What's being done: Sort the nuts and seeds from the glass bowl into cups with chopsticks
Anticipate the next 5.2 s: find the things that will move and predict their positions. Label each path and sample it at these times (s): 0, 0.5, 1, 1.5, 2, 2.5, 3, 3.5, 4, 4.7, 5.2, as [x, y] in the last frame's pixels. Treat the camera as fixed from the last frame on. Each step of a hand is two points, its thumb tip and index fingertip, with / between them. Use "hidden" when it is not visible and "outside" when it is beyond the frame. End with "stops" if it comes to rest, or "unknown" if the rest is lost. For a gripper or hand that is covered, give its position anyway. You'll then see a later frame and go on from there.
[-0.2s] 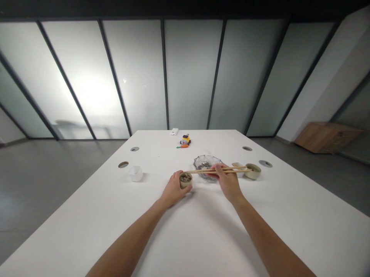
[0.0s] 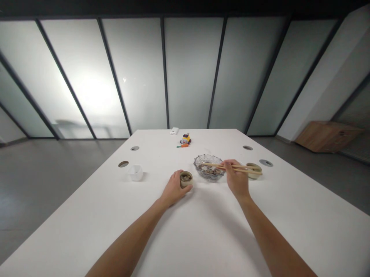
pair of wooden chopsticks: [231, 168] [228, 168] [229, 168] [234, 166] [229, 169] [234, 166] [227, 166] [233, 168] [232, 168] [226, 168] [223, 170]
right hand: [225, 160]/[221, 166] [222, 165]/[223, 170] [223, 164]/[223, 168] [226, 162]/[225, 166] [223, 165]/[222, 168] [227, 161]/[225, 165] [225, 160]/[222, 166] [224, 164]/[224, 169] [224, 164]/[223, 168] [223, 160]/[221, 166] [216, 165]/[216, 171]

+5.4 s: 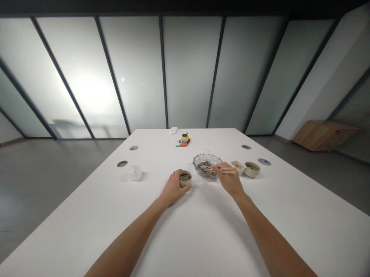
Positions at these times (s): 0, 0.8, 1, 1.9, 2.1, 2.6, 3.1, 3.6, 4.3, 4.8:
pair of wooden chopsticks: [220, 169] [220, 169] [226, 167] [226, 166] [225, 166] [222, 168] [223, 168] [221, 167] [225, 168] [227, 167]
right hand: [213, 166]/[213, 171] [218, 161]/[214, 167] [218, 162]/[216, 166] [221, 162]/[218, 166] [221, 161]/[218, 166] [215, 165]/[214, 171] [216, 165]/[215, 170] [216, 162]/[213, 168] [217, 164]/[216, 169] [220, 162]/[219, 167]

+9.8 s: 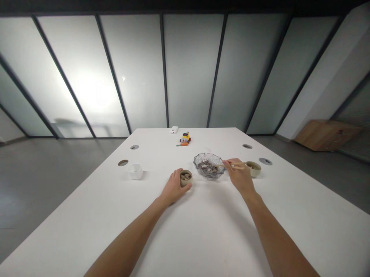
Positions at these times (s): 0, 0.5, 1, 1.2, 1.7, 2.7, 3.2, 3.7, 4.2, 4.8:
pair of wooden chopsticks: [232, 166] [229, 167] [230, 164] [223, 166] [229, 167] [235, 164] [230, 167] [226, 167] [231, 168] [231, 167]

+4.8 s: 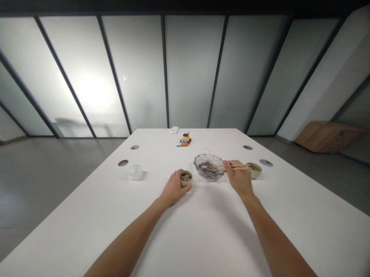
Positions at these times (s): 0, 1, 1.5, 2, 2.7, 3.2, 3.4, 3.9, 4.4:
pair of wooden chopsticks: [231, 168] [230, 167] [229, 168] [237, 166] [220, 171] [221, 170] [220, 171] [222, 170] [221, 168]
right hand: [224, 161]/[223, 168] [225, 159]/[220, 165] [222, 164]/[222, 170] [229, 159]/[226, 164] [213, 168]/[211, 172] [215, 168]/[213, 170] [213, 168]/[211, 172] [216, 166]/[214, 169] [220, 162]/[215, 167]

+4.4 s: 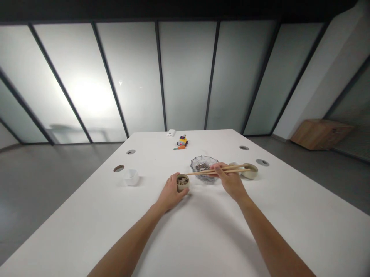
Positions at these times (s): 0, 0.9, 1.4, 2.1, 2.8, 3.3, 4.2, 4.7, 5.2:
pair of wooden chopsticks: [217, 171] [228, 165] [222, 167] [224, 167] [222, 168] [217, 170] [220, 168] [226, 167] [222, 169]
right hand: [216, 165]/[212, 169] [221, 160]/[219, 165] [217, 163]/[215, 169] [217, 162]/[216, 167] [217, 163]/[213, 168] [212, 167]/[211, 170] [219, 162]/[215, 167] [220, 161]/[220, 166] [214, 166]/[214, 170]

